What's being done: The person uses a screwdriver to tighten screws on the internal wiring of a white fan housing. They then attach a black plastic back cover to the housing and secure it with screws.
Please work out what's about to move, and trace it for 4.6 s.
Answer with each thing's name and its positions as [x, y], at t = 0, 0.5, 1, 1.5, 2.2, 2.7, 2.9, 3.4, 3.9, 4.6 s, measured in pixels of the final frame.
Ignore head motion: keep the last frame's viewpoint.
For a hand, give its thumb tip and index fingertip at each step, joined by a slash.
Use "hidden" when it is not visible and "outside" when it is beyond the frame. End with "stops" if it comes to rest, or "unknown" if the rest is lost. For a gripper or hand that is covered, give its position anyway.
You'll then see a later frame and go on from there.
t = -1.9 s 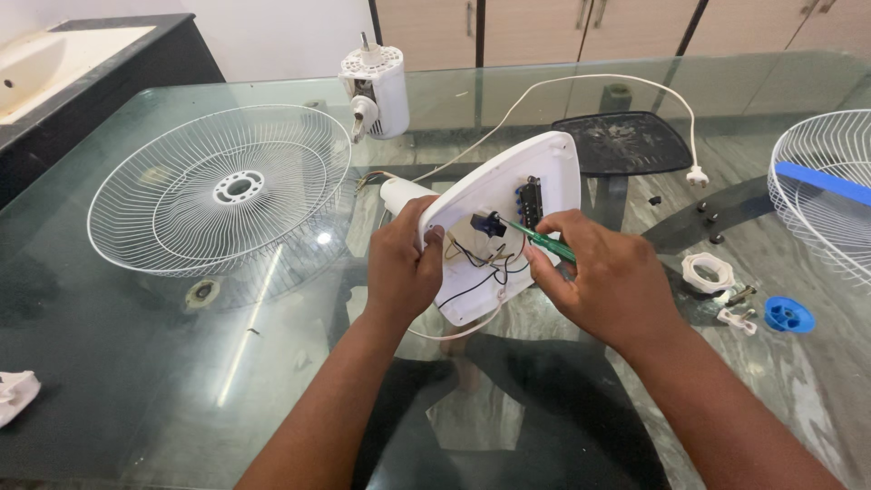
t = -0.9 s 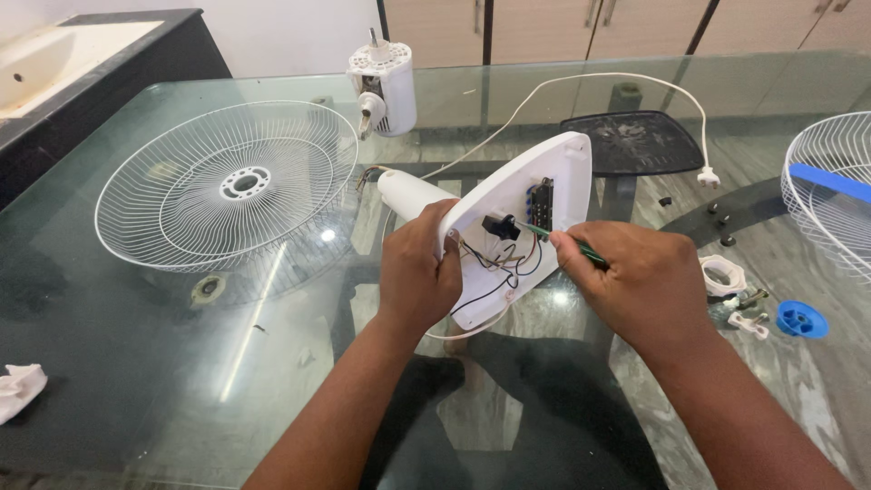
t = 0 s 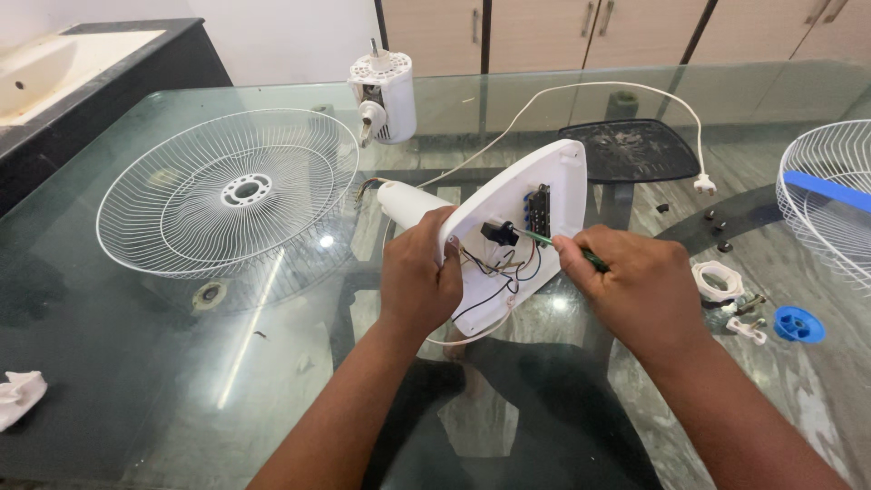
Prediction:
green screwdriver: [562, 246] [562, 246] [564, 250] [564, 246] [565, 245] [568, 252] [557, 261] [688, 187] [632, 185] [535, 267]
left hand: [452, 242]/[458, 212] [451, 237]/[455, 210] [453, 242]/[461, 214] [451, 240]/[457, 210] [454, 239]/[460, 210] [441, 232]/[443, 208] [440, 230]/[438, 203] [505, 253]/[500, 220] [492, 249]/[477, 222] [485, 244]/[476, 217]
right hand: [557, 247]/[575, 246] [556, 249]/[569, 242] [560, 248]/[568, 240] [562, 254]/[576, 244] [562, 245]/[575, 241] [558, 258]/[567, 240] [545, 270]/[555, 249] [654, 194]/[662, 166] [594, 223]/[603, 190] [522, 272]/[524, 244]

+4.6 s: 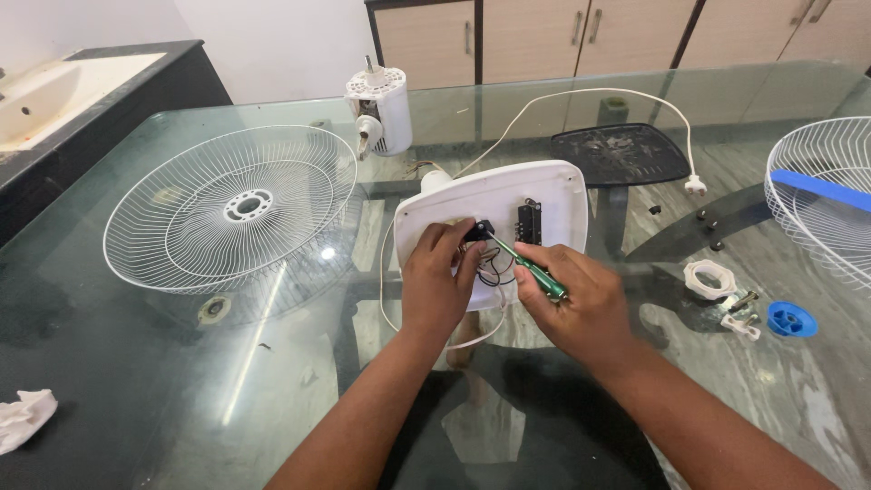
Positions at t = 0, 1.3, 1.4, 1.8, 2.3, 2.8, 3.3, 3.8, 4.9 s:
green screwdriver: [528, 267] [516, 258] [516, 256] [514, 255] [511, 263] [509, 269] [501, 270] [502, 271] [508, 256]
left hand: [481, 248]/[471, 222] [479, 245]/[472, 221] [477, 247]/[474, 222] [473, 243]/[466, 230] [476, 247]/[468, 225] [475, 253]/[464, 229] [477, 255]/[462, 236] stops
right hand: [516, 272]/[517, 246] [501, 264]/[520, 249] [502, 264]/[521, 249] [499, 263]/[518, 247] [499, 271]/[509, 247] [499, 278]/[506, 254] [492, 281]/[509, 263] [492, 283]/[517, 283] [514, 273]/[519, 253]

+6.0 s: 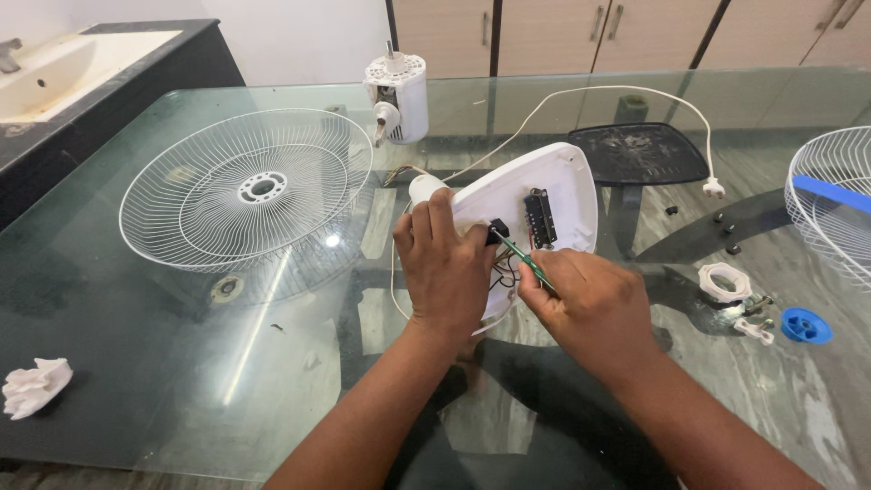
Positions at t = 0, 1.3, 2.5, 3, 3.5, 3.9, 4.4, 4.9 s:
white fan base housing: [501, 229] [502, 233] [501, 236] [494, 230] [503, 239] [525, 240] [517, 240] [503, 238]
green screwdriver: [525, 260] [524, 267] [549, 261] [540, 248] [651, 178] [669, 197] [628, 219] [587, 252]
left hand: [496, 251]/[480, 233] [500, 256]/[482, 229] [499, 239]/[465, 193] [407, 207]/[420, 177] [445, 225]/[440, 185] [467, 249]/[458, 195] [465, 255]/[453, 193] [464, 254]/[470, 239]
right hand: [521, 273]/[535, 260] [518, 278]/[530, 263] [534, 264]/[542, 248] [534, 251]/[531, 240] [632, 222]/[646, 187] [603, 238]/[676, 179] [586, 238]/[630, 202] [564, 255]/[567, 238]

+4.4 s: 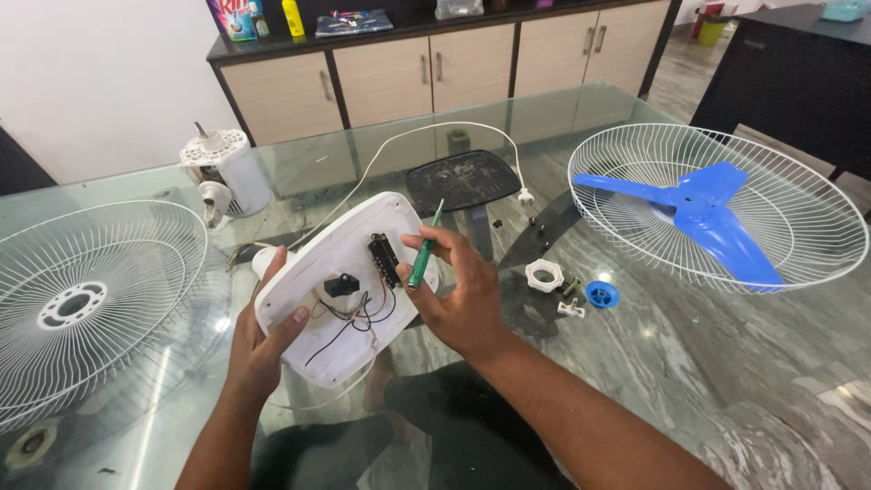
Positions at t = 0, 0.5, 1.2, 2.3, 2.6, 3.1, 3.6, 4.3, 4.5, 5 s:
green screwdriver: [426, 246] [403, 283] [397, 286] [399, 281] [397, 278] [398, 282] [398, 283] [403, 287] [402, 284] [395, 289]
left hand: [302, 314]/[283, 255] [307, 312]/[316, 294] [313, 315]/[309, 274] [310, 312]/[314, 278] [310, 311]/[314, 277] [321, 342]/[320, 279] [323, 348]/[327, 285] stops
right hand: [397, 272]/[423, 232] [383, 292]/[385, 275] [384, 293]/[390, 274] [385, 288]/[393, 271] [384, 285]/[392, 268] [388, 293]/[396, 277] [388, 292]/[395, 277] [395, 292]/[395, 281] [395, 295]/[399, 275] [390, 300]/[392, 285]

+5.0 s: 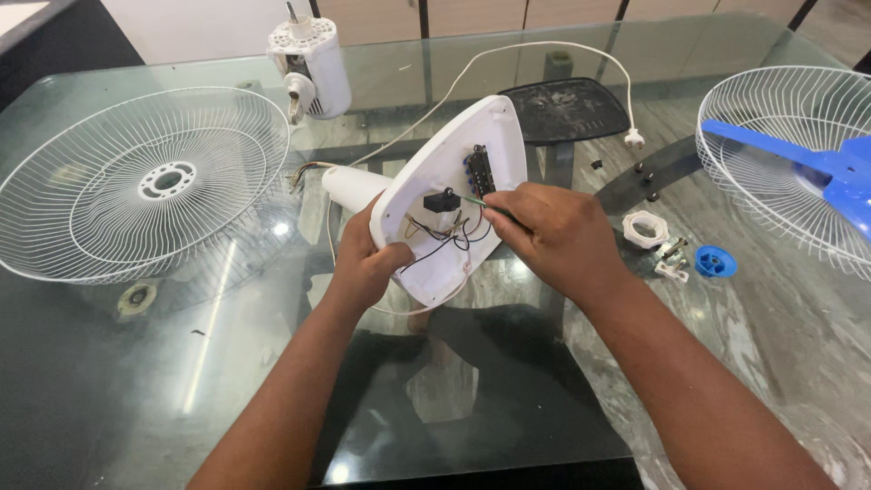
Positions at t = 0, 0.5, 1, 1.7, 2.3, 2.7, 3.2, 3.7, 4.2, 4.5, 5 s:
white fan base housing: [442, 199] [444, 195] [440, 196] [444, 199] [443, 197] [446, 193] [435, 177] [450, 182] [449, 177] [446, 176] [439, 187]
left hand: [404, 256]/[417, 197] [402, 258]/[417, 202] [404, 257]/[417, 203] [411, 263]/[411, 187] [402, 257]/[415, 193] [389, 242]/[396, 182] [368, 196]/[360, 173] [385, 196]/[352, 155] [381, 189]/[355, 159] [386, 195]/[377, 177] [392, 218]/[379, 183]
right hand: [487, 219]/[492, 203] [482, 218]/[485, 201] [490, 220]/[490, 201] [491, 209]/[491, 201] [491, 212]/[491, 204] [487, 214]/[490, 202] [490, 210]/[476, 182] [482, 234]/[482, 206] [482, 229]/[486, 216] [483, 219]/[481, 200] [482, 215]/[482, 191]

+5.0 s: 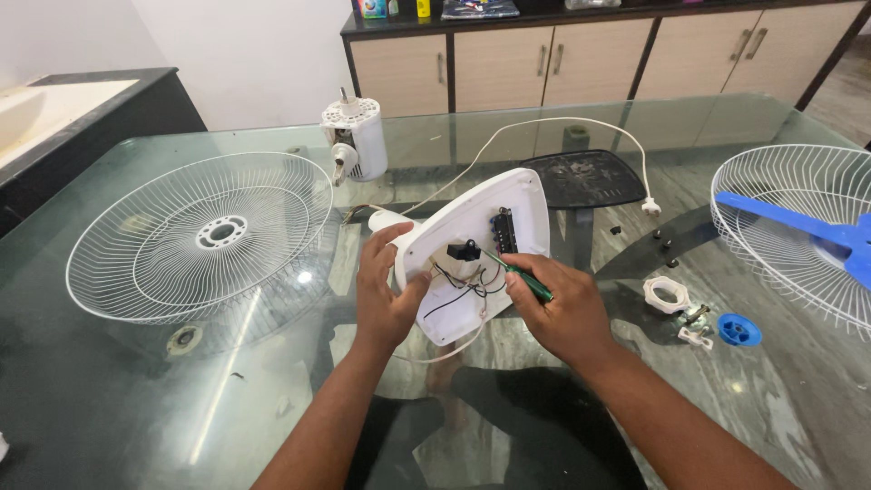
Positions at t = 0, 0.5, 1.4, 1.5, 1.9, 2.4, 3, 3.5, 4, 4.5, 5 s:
left hand: [424, 279]/[415, 248] [423, 292]/[423, 229] [422, 303]/[436, 239] [421, 304]/[437, 240] [422, 303]/[438, 241] [427, 299]/[437, 236] [425, 302]/[439, 242] [429, 303]/[439, 248] [429, 309]/[443, 248] [429, 311]/[447, 247] [435, 306]/[440, 248]
right hand: [508, 280]/[508, 258] [504, 279]/[502, 259] [510, 272]/[506, 257] [511, 268]/[505, 258] [518, 259]/[504, 263] [514, 275]/[516, 257] [519, 268]/[520, 265] [511, 278]/[519, 266] [513, 281]/[517, 270] [525, 272]/[519, 281] [520, 273]/[528, 276]

